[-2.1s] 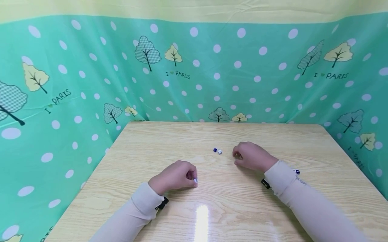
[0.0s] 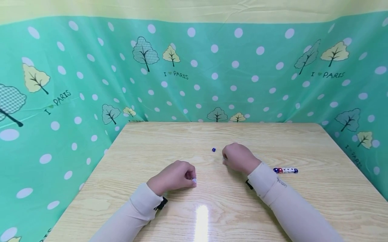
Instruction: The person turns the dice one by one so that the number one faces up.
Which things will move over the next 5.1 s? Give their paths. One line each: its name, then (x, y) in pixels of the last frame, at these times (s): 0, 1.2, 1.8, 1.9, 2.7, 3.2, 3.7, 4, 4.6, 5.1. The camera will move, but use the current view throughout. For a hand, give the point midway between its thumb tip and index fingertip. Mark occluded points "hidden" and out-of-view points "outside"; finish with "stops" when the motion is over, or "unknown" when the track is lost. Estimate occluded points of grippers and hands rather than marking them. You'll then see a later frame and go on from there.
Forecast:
right hand: (223, 163) (233, 178) stops

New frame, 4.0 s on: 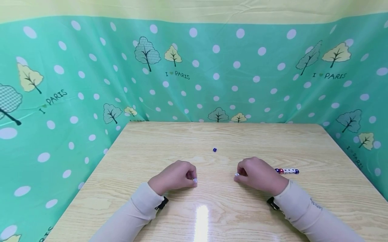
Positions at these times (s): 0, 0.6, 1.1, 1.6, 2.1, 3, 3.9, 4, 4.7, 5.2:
white die: (237, 175) (238, 175) (238, 175) (237, 175) (238, 175) (238, 176) (240, 174) (241, 174) (258, 163) (265, 165)
right hand: (236, 180) (236, 179) (236, 179) (236, 179) (237, 179) (236, 180) (240, 179) (241, 178) (258, 167) (265, 169)

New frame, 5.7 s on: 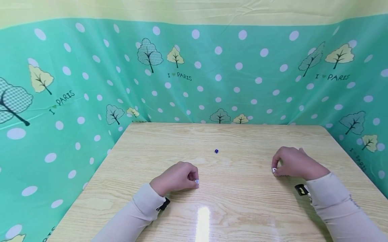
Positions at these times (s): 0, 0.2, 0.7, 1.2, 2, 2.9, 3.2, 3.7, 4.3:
right hand: (274, 174) (275, 174) (275, 176) (276, 177) (267, 175) (236, 162) (229, 159) (218, 148) (216, 150)

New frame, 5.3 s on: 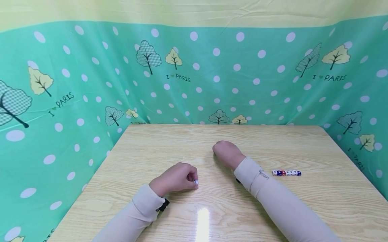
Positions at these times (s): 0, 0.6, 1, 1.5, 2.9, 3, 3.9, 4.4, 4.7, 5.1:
blue die: hidden hidden (231, 160) (234, 170) (239, 180) stops
right hand: (217, 154) (224, 159) (227, 166) (232, 175) (236, 185) (236, 185) (238, 185) stops

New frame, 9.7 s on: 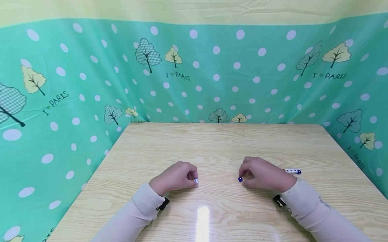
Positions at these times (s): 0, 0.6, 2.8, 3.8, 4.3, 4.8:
blue die: (240, 179) (246, 177) (271, 171) stops
right hand: (240, 183) (245, 182) (271, 175) (277, 175) (296, 175) (301, 174)

